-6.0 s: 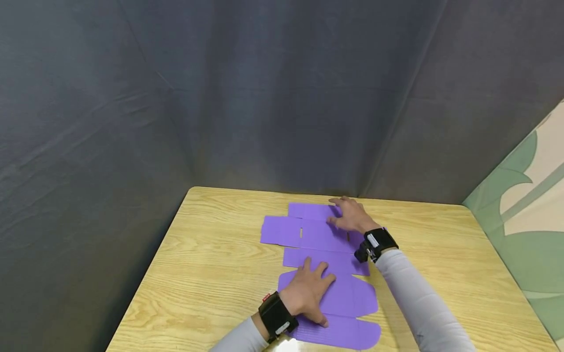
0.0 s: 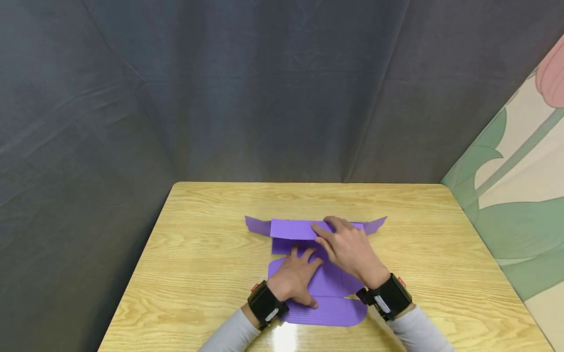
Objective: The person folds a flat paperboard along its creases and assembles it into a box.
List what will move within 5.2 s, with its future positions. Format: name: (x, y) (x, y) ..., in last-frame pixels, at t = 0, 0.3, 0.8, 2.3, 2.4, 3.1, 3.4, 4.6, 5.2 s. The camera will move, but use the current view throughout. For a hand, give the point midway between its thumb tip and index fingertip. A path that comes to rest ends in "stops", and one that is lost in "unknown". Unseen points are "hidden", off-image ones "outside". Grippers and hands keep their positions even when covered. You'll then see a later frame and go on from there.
left hand: (327, 284) (328, 283) (304, 246) (295, 237) (296, 237) (298, 237) (298, 240) (299, 238) (293, 242)

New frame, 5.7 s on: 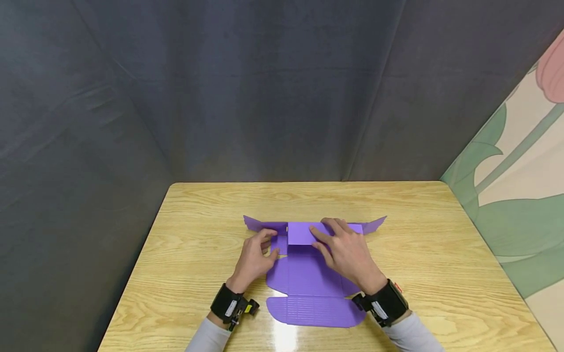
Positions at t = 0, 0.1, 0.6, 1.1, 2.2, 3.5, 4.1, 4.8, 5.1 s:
left hand: (284, 243) (284, 242) (284, 242) (282, 242) (292, 244) (297, 242) stops

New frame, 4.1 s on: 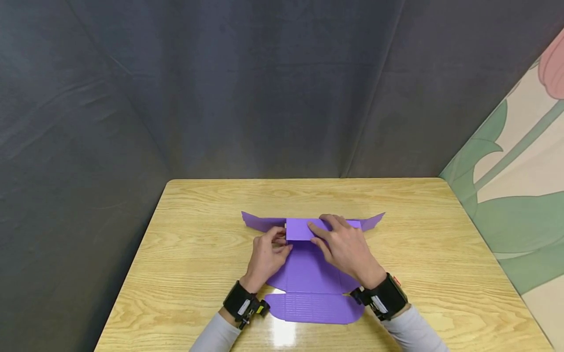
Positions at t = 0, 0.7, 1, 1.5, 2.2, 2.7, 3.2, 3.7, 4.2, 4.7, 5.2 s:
left hand: (297, 240) (294, 241) (297, 240) (297, 241) (276, 230) (267, 223) (265, 228) (267, 232) (273, 239) (277, 242) (280, 243)

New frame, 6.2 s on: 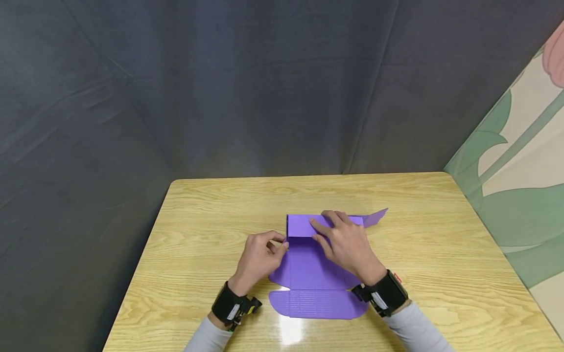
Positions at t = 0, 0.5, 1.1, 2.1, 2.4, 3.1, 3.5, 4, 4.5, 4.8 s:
left hand: (294, 244) (296, 244) (292, 247) (296, 245) (296, 244) (301, 229) stops

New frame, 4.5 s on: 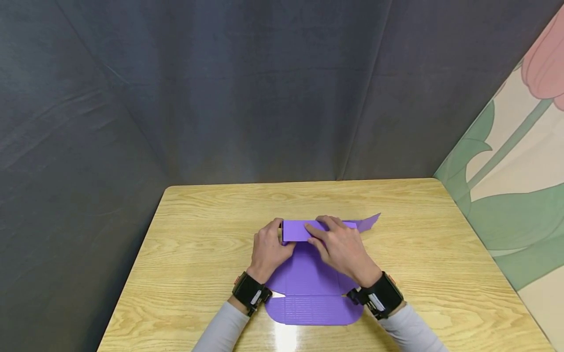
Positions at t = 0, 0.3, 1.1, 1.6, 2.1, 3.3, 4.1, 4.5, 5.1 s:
left hand: (296, 232) (295, 232) (293, 232) (292, 232) (292, 232) (295, 227) (313, 236) (314, 239) (336, 237)
right hand: (314, 233) (314, 233) (314, 233) (314, 233) (314, 232) (314, 232) (331, 234) (352, 241) (349, 244)

